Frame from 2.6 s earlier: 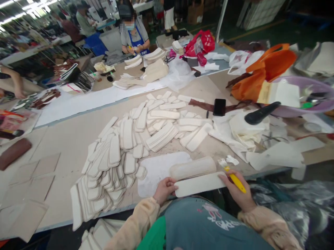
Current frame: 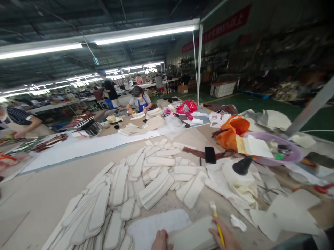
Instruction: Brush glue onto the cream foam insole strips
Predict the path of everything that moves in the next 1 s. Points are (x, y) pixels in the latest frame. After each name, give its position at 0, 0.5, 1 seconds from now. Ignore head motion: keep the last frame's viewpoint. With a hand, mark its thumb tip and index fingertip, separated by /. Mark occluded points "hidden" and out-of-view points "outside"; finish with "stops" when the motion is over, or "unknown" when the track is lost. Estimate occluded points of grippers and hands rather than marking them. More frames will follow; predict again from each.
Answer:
cream foam insole strip: (192, 235) (192, 230) (192, 223)
left hand: (168, 249)/(169, 240) outside/(170, 240) (163, 243)/(161, 247)

